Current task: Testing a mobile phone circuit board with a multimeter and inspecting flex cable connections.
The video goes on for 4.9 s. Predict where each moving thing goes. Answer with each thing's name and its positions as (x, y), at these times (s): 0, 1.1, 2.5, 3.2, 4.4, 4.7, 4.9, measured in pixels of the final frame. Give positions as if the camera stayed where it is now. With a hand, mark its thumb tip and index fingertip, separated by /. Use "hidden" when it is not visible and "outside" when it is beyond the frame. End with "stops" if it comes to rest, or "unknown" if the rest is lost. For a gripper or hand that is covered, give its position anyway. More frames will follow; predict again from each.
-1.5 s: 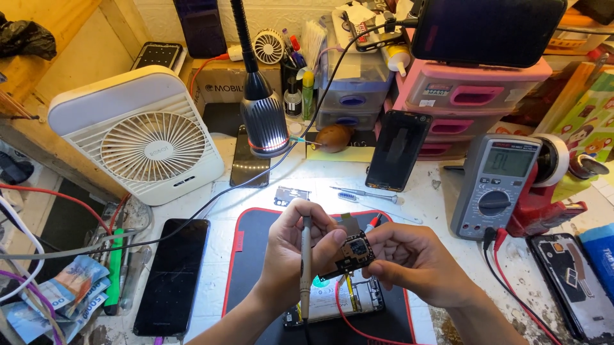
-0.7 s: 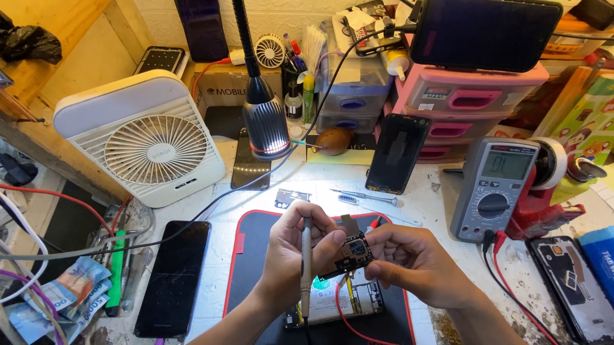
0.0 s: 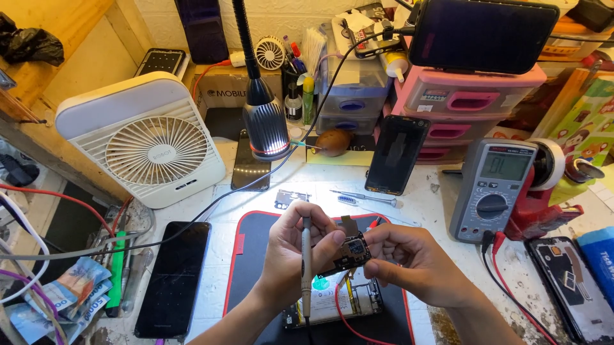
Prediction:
small phone circuit board: (349, 252) (352, 249) (356, 239) (340, 228) (332, 219) (344, 232) (345, 235)
grey multimeter probe with black lead: (306, 261) (324, 267) (331, 269) (318, 254) (302, 235) (311, 243) (313, 242)
grey multimeter probe with red lead: (370, 227) (341, 273) (353, 266) (356, 252) (379, 256) (389, 269) (393, 270)
left hand: (341, 235)/(329, 226) (347, 235)/(334, 231) (354, 248)/(342, 240) (335, 222)/(322, 216) (321, 206)/(311, 199) (335, 217)/(324, 208) (338, 218)/(326, 212)
right hand: (370, 268)/(364, 248) (363, 247)/(358, 251) (360, 246)/(360, 249) (374, 227)/(374, 227) (373, 230)/(342, 214) (366, 233)/(345, 230) (365, 235)/(352, 240)

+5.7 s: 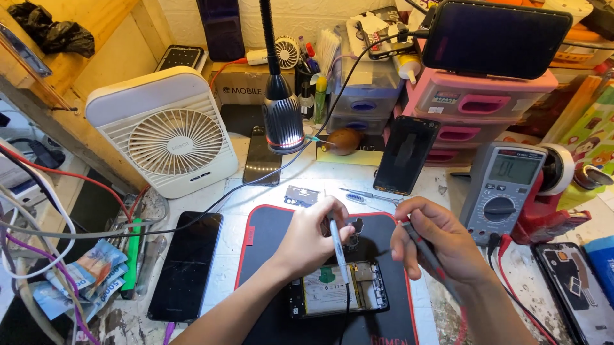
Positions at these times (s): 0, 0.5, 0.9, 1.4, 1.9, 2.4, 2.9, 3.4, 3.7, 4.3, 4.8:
small phone circuit board: (351, 235) (350, 242) (348, 241) (338, 241) (349, 243) stops
grey multimeter probe with black lead: (339, 249) (341, 248) (342, 250) (301, 228) (310, 237) (314, 237) stops
grey multimeter probe with red lead: (429, 254) (434, 235) (416, 231) (402, 230) stops
left hand: (353, 230)/(345, 225) (346, 232)/(345, 226) (347, 230)/(343, 225) (334, 214)/(346, 195) (343, 240)/(339, 241) stops
right hand: (415, 214)/(397, 220) (383, 209)/(367, 213) (365, 220)/(364, 217) (359, 226)/(357, 226) stops

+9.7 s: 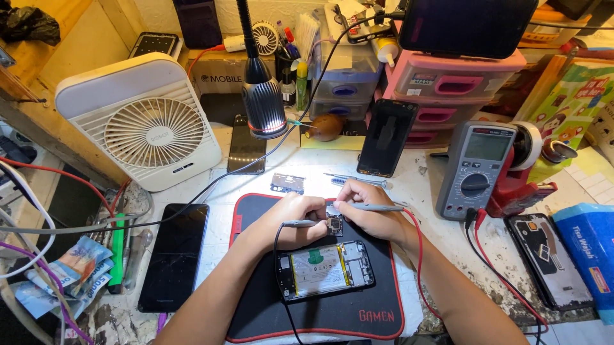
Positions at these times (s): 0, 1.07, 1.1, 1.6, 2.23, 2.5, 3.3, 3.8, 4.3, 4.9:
left hand: (326, 223)/(320, 226) (326, 222)/(321, 226) (326, 222)/(320, 226) (325, 223)/(320, 227) (326, 223)/(318, 226) (325, 224)/(318, 227) (326, 223)/(317, 226) (326, 224)/(318, 226) (326, 223)/(318, 227) (320, 199)/(325, 197)
right hand: (338, 204)/(335, 204) (336, 204)/(335, 204) (335, 204)/(335, 204) (335, 206)/(334, 206) (336, 205)/(335, 205) (336, 205)/(336, 205) (337, 205)/(336, 203) (337, 204)/(337, 203) (339, 203)/(337, 202) (346, 188)/(339, 194)

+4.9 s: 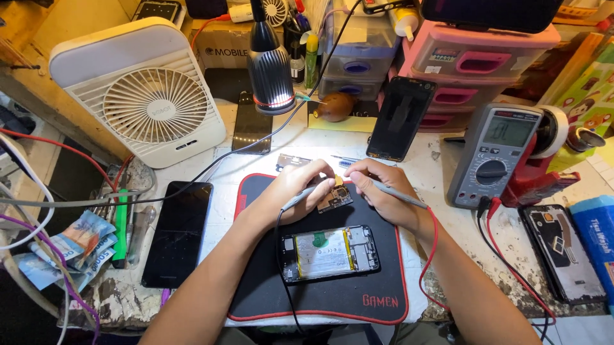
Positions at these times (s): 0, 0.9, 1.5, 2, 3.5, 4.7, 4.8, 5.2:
small phone circuit board: (335, 198) (333, 198) (334, 197) (336, 202) (345, 195) (336, 177) stops
grey multimeter probe with black lead: (298, 197) (299, 187) (299, 185) (300, 201) (316, 214) (302, 186) stops
grey multimeter probe with red lead: (395, 194) (383, 207) (378, 215) (368, 217) (378, 202) (371, 205) (371, 206) (365, 209)
left hand: (328, 182)/(333, 180) (327, 193)/(325, 189) (326, 178)/(328, 171) (321, 187)/(325, 181) (332, 207)/(336, 181) (327, 176)/(325, 158) stops
right hand: (355, 171)/(347, 177) (360, 186)/(354, 186) (356, 193)/(350, 189) (350, 206)/(348, 185) (357, 198)/(356, 186) (377, 179)/(358, 175) (377, 181)/(356, 179) (372, 171)/(366, 181)

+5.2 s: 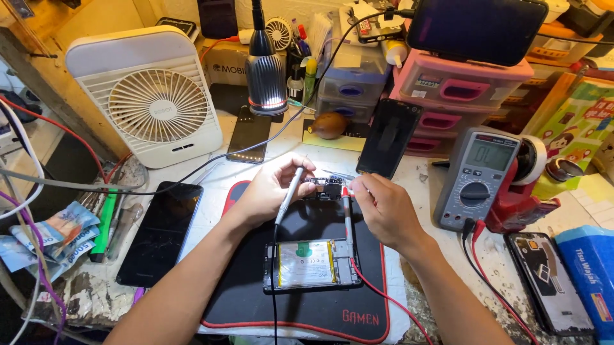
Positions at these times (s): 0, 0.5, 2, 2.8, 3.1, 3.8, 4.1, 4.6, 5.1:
small phone circuit board: (324, 189) (324, 186) (335, 172) (345, 175) (347, 178) (346, 180) (346, 180) (344, 175) (340, 179)
grey multimeter probe with black lead: (289, 196) (284, 192) (231, 220) stops
left hand: (315, 186)/(314, 169) (314, 182)/(313, 163) (297, 184)/(298, 167) (328, 191)/(330, 158) (332, 199)/(329, 171) (330, 198)/(328, 173) (329, 196)/(328, 172) (332, 197)/(329, 167) (334, 183)/(329, 183)
right hand: (356, 186)/(351, 195) (345, 194)/(343, 207) (359, 181)/(351, 189) (368, 184)/(360, 193) (373, 181)/(366, 192) (372, 184)/(365, 194) (371, 185)/(364, 195) (361, 181)/(360, 193) (353, 188)/(354, 200)

